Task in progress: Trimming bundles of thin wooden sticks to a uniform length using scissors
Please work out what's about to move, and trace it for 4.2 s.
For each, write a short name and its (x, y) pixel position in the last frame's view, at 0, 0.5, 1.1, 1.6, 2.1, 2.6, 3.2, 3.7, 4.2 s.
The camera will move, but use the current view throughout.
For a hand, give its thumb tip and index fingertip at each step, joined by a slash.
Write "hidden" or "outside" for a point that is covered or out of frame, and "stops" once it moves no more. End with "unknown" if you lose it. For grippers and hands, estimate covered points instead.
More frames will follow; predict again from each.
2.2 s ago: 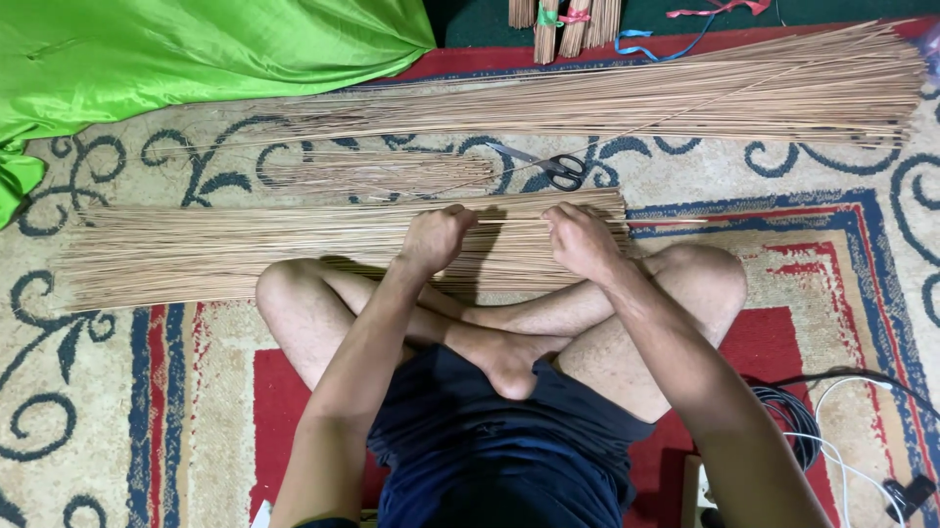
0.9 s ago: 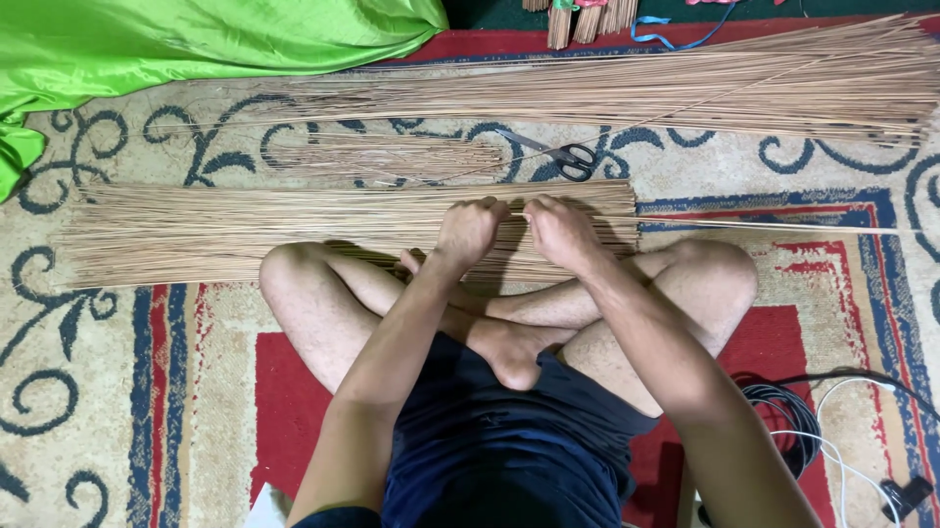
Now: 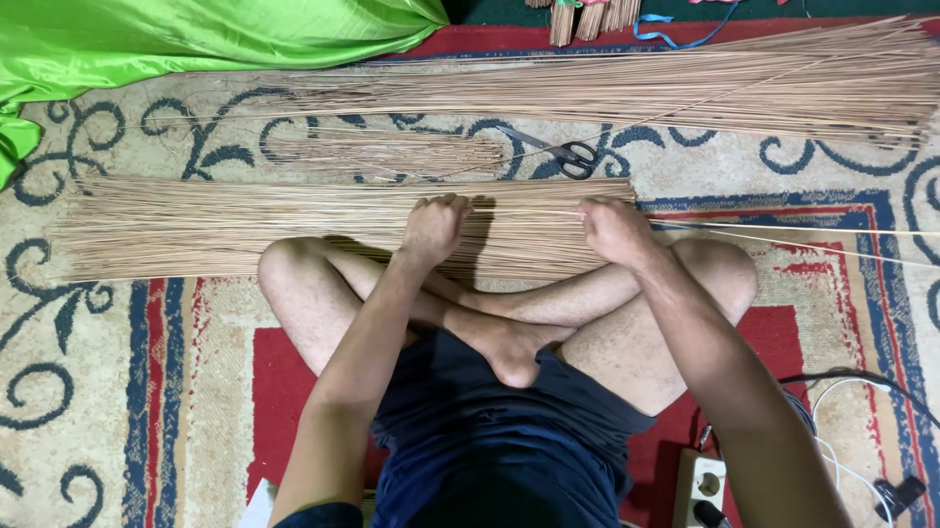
black-handled scissors: (555, 151) (555, 151) (555, 151) (555, 151) (553, 145) (624, 168) (476, 182) (457, 151) (453, 137)
pair of thin wooden sticks: (712, 229) (727, 259) (719, 263) (700, 251) (687, 238) (706, 241) (709, 252) (683, 245) (661, 256)
left hand: (463, 217)/(466, 216) (487, 226)/(487, 227) (450, 210)/(446, 192) (435, 206)/(444, 193) (437, 209)/(445, 197) (444, 204)/(452, 193) (454, 199)/(463, 187) (465, 184)/(475, 170) (470, 175)/(481, 159)
right hand: (586, 223)/(580, 224) (520, 226)/(515, 230) (514, 228)/(511, 234) (560, 184)/(558, 186) (577, 168)/(584, 158) (652, 189)/(659, 177) (514, 205)/(531, 198) (490, 169)/(511, 158) (479, 160)/(506, 145)

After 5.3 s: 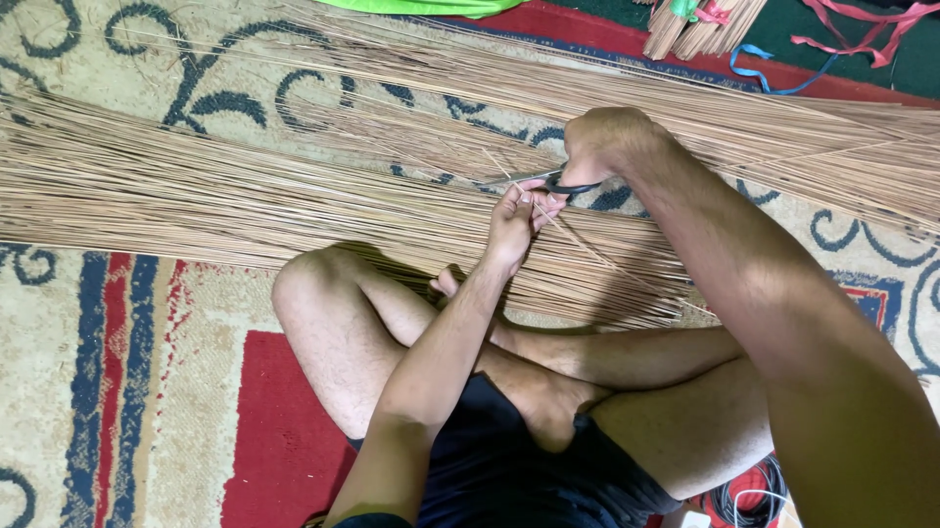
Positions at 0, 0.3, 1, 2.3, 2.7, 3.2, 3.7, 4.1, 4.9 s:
black-handled scissors: (543, 179) (539, 182) (531, 180) (645, 196) stops
pair of thin wooden sticks: (727, 334) (728, 335) (742, 325) (756, 315) (723, 306) (701, 297) (673, 279) (624, 278) (539, 248)
left hand: (526, 194)/(542, 179) (523, 196)/(539, 182) (522, 193)/(535, 183) (501, 201)/(513, 189) (446, 176)/(443, 162) (557, 267)/(562, 257) (500, 249)/(497, 244) (550, 270)/(555, 265) (521, 240)/(524, 235)
right hand: (558, 194)/(584, 176) (559, 186)/(577, 172) (553, 197)/(563, 171) (607, 231)/(601, 231) (617, 264)/(609, 269) (581, 268)/(572, 265) (620, 266)/(618, 262) (599, 276)/(598, 272) (625, 268)/(623, 260)

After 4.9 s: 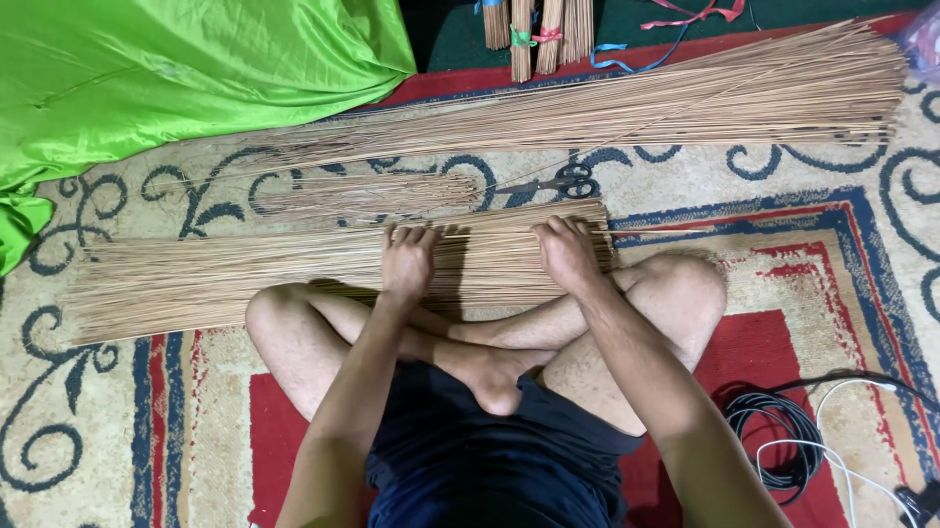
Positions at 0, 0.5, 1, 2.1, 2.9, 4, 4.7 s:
pair of thin wooden sticks: (455, 243) (408, 248) (356, 246) hidden hidden hidden hidden
pair of long thin wooden sticks: hidden hidden hidden hidden hidden (469, 221) (451, 226)
left hand: (437, 240)/(441, 237) (466, 251)/(472, 249) (431, 243)/(439, 238) (444, 249)/(440, 243) (444, 241)/(440, 239) (404, 243)/(405, 240) (411, 244)/(411, 242)
right hand: (536, 240)/(533, 234) (532, 246)/(526, 243) (606, 229)/(603, 237) (592, 211)/(594, 205) (528, 208)/(519, 187) (529, 227)/(527, 224) (539, 225)/(541, 222)

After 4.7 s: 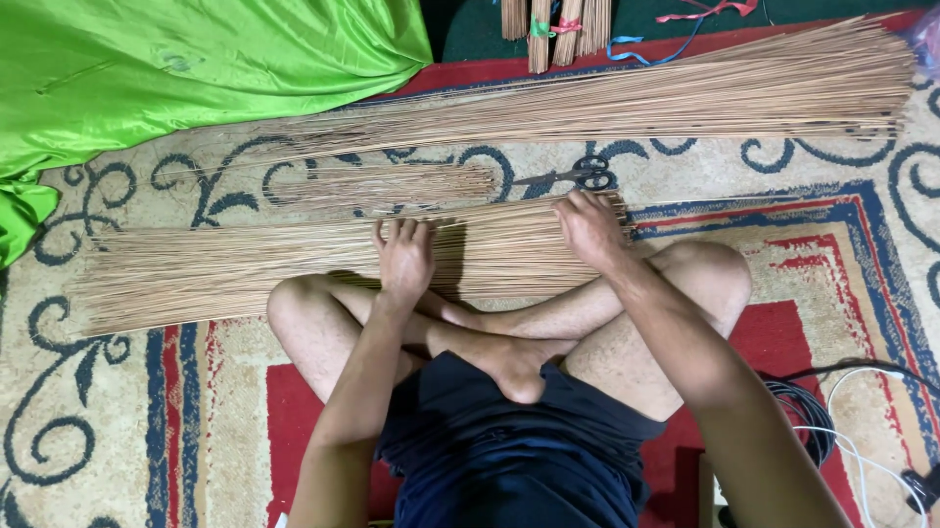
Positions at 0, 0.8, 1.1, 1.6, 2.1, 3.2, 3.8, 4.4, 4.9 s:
pair of long thin wooden sticks: (470, 216) (419, 213) (383, 216) (387, 218) (390, 219) (377, 230) (361, 228) (366, 229) (369, 227)
left hand: (431, 234)/(430, 232) (491, 215)/(491, 214) (467, 208)/(467, 208) (473, 217)/(470, 216) (465, 224)/(466, 222) (459, 223)/(460, 222) (440, 215)/(444, 211) stops
right hand: (558, 215)/(560, 212) (584, 213)/(578, 213) (630, 206)/(627, 209) (626, 213)/(620, 216) (619, 212)/(616, 209) (615, 208)/(611, 198) (619, 182)/(648, 165) (626, 183)/(643, 169) (626, 183)/(640, 173)

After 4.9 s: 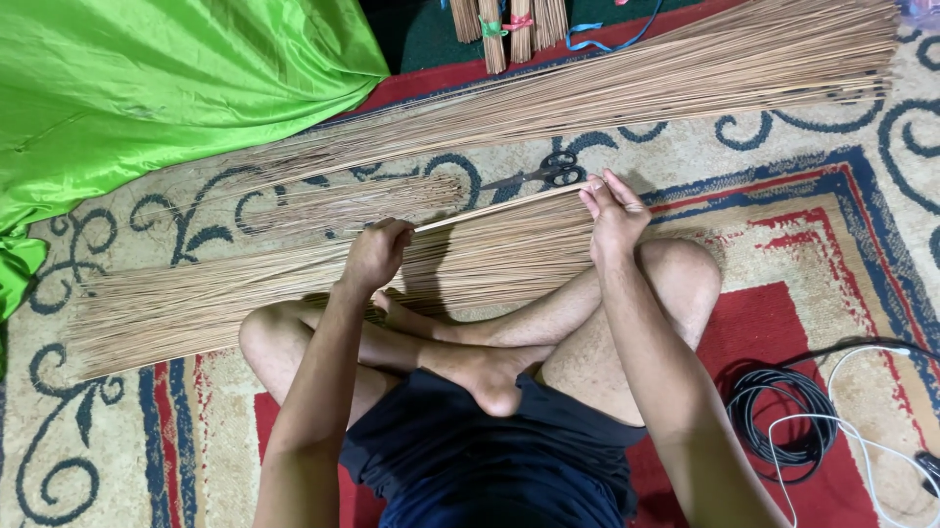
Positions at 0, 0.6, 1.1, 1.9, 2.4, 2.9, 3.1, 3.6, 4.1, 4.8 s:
pair of long thin wooden sticks: (335, 254) (375, 246) (443, 234) (503, 233) (561, 229) (629, 230) (636, 224) (676, 234) (703, 236) (715, 246)
left hand: (409, 235)/(415, 233) (453, 237)/(463, 236) (444, 244)/(448, 243) (451, 250)/(454, 249) (443, 249)/(450, 245) (442, 253)/(450, 252) (458, 260)/(465, 255) (440, 266)/(447, 257) (456, 260)/(461, 254) (436, 262)/(442, 259)
right hand: (592, 182)/(605, 170) (523, 218)/(523, 195) (536, 226)/(528, 218) (519, 240)/(513, 237) (526, 240)/(520, 235) (522, 244)/(514, 239) (516, 248)/(511, 244) (535, 241)/(526, 236) (511, 256)/(505, 250) (499, 259)/(494, 257)

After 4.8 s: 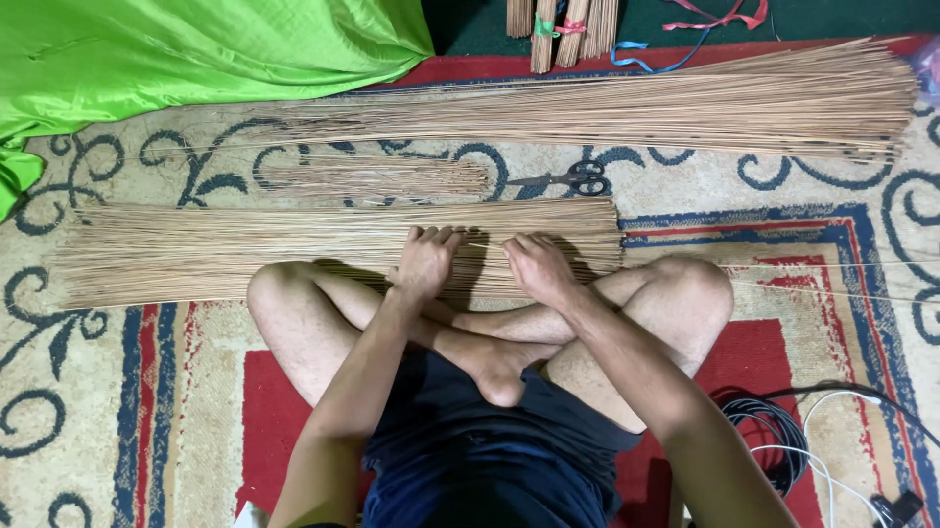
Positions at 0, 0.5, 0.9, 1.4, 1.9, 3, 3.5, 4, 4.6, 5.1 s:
black-handled scissors: (564, 179) (564, 179) (564, 179) (568, 185) (522, 156) (467, 162) (460, 160) (458, 177) (454, 181) (490, 141)
pair of long thin wooden sticks: (727, 276) (716, 265) (690, 246) (659, 227) stops
left hand: (451, 247)/(457, 246) (463, 239)/(470, 231) (448, 200)/(454, 185) (433, 200)/(436, 183) (439, 196)/(445, 181) (452, 194)/(461, 183) (452, 193)/(460, 181) (448, 201)/(457, 189) stops
right hand: (513, 255)/(508, 252) (508, 237)/(504, 238) (509, 213)/(505, 222) (594, 195)/(591, 181) (531, 175)/(540, 156) (481, 165)/(497, 158) (477, 165)/(493, 154) (474, 177)/(484, 163) (468, 186)/(476, 170) (511, 161)/(518, 154)

